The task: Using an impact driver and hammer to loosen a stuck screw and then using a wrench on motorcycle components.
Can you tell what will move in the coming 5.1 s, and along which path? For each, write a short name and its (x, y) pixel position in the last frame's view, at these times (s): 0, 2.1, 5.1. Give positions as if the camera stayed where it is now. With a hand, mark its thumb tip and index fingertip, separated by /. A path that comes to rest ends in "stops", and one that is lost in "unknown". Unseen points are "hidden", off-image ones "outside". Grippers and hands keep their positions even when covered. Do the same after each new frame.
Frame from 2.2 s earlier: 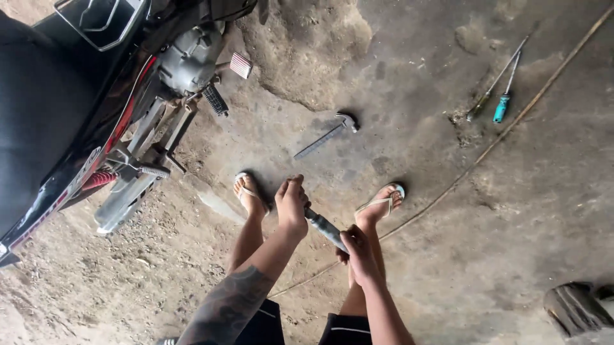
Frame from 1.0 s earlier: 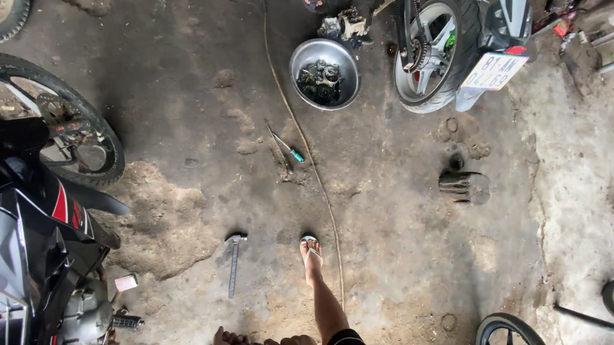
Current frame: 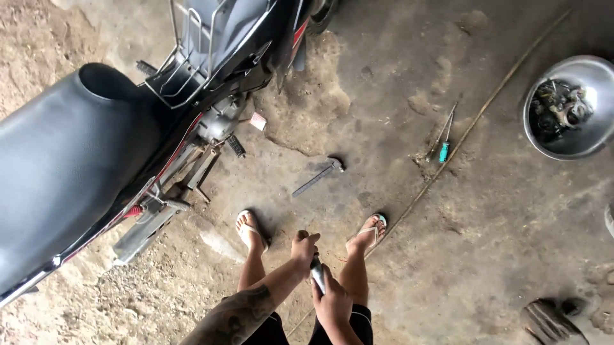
left hand: (318, 235)/(313, 237) outside unknown
right hand: (311, 279)/(321, 264) outside unknown

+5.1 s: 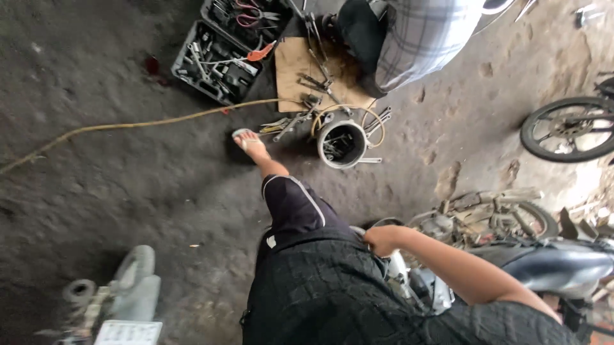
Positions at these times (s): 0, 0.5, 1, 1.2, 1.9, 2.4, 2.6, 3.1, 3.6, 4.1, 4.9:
right hand: (372, 252)/(371, 251) (287, 288)/(288, 293) (196, 332)/(204, 331) (186, 330)/(197, 329) outside unknown

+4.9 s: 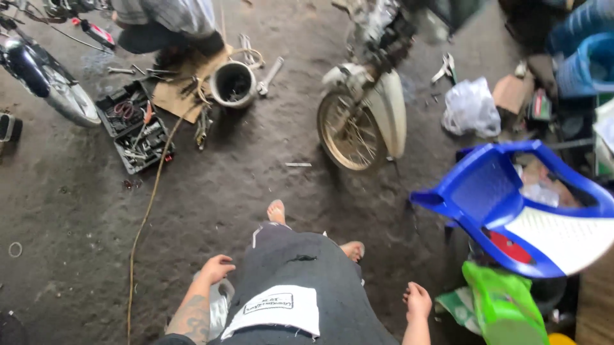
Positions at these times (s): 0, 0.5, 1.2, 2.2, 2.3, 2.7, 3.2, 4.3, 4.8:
left hand: (237, 265)/(235, 259) (187, 162)/(187, 160) (215, 98)/(210, 110) outside outside outside outside outside outside
right hand: (409, 282)/(409, 281) (338, 236)/(337, 238) outside outside outside outside outside outside unknown

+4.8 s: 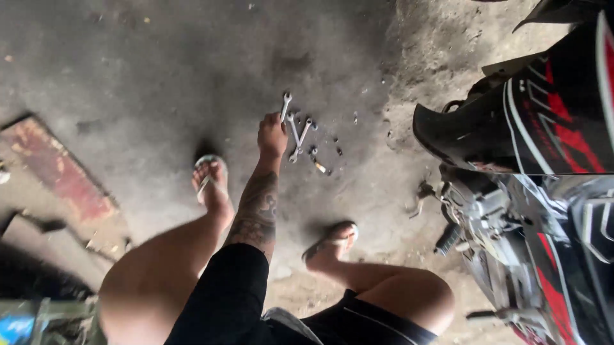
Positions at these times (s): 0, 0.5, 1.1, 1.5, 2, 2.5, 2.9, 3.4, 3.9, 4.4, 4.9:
silver open-end wrench: (285, 108) (283, 109) (460, 115) outside outside outside outside outside outside outside outside
left hand: (283, 122)/(278, 115) (289, 118)/(284, 111) outside outside outside outside outside outside outside outside outside

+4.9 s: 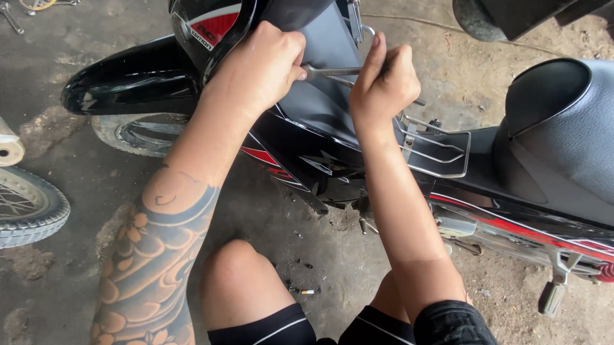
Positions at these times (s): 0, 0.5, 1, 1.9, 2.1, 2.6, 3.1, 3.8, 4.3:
silver open-end wrench: (343, 72) (344, 69) (344, 66) (326, 64) (314, 64) (335, 54) (330, 73) (327, 74) (325, 74)
left hand: (301, 76)/(288, 70) (268, 31)/(263, 42) (305, 76)/(289, 68) (298, 71)/(287, 65) (300, 72)/(287, 67) (300, 79)/(290, 69) (299, 71)/(291, 68) (294, 70)/(288, 66) (304, 73)/(290, 67)
right hand: (383, 39)/(383, 65) (285, 45)/(299, 60) (385, 29)/(386, 55) (326, 51)/(353, 50) (324, 40)/(359, 50) (329, 59)/(376, 49) (329, 78)/(353, 78) (323, 37)/(342, 55) (326, 83)/(333, 71)

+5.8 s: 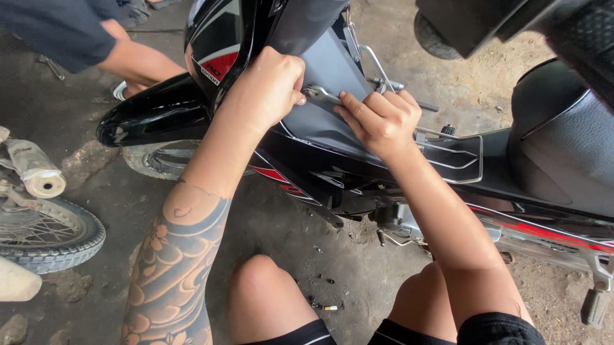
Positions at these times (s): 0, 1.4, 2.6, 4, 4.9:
right hand: (337, 103)/(342, 96) (316, 99)/(340, 92) (332, 93)/(335, 90) (299, 76)/(317, 86) (302, 79)/(315, 73)

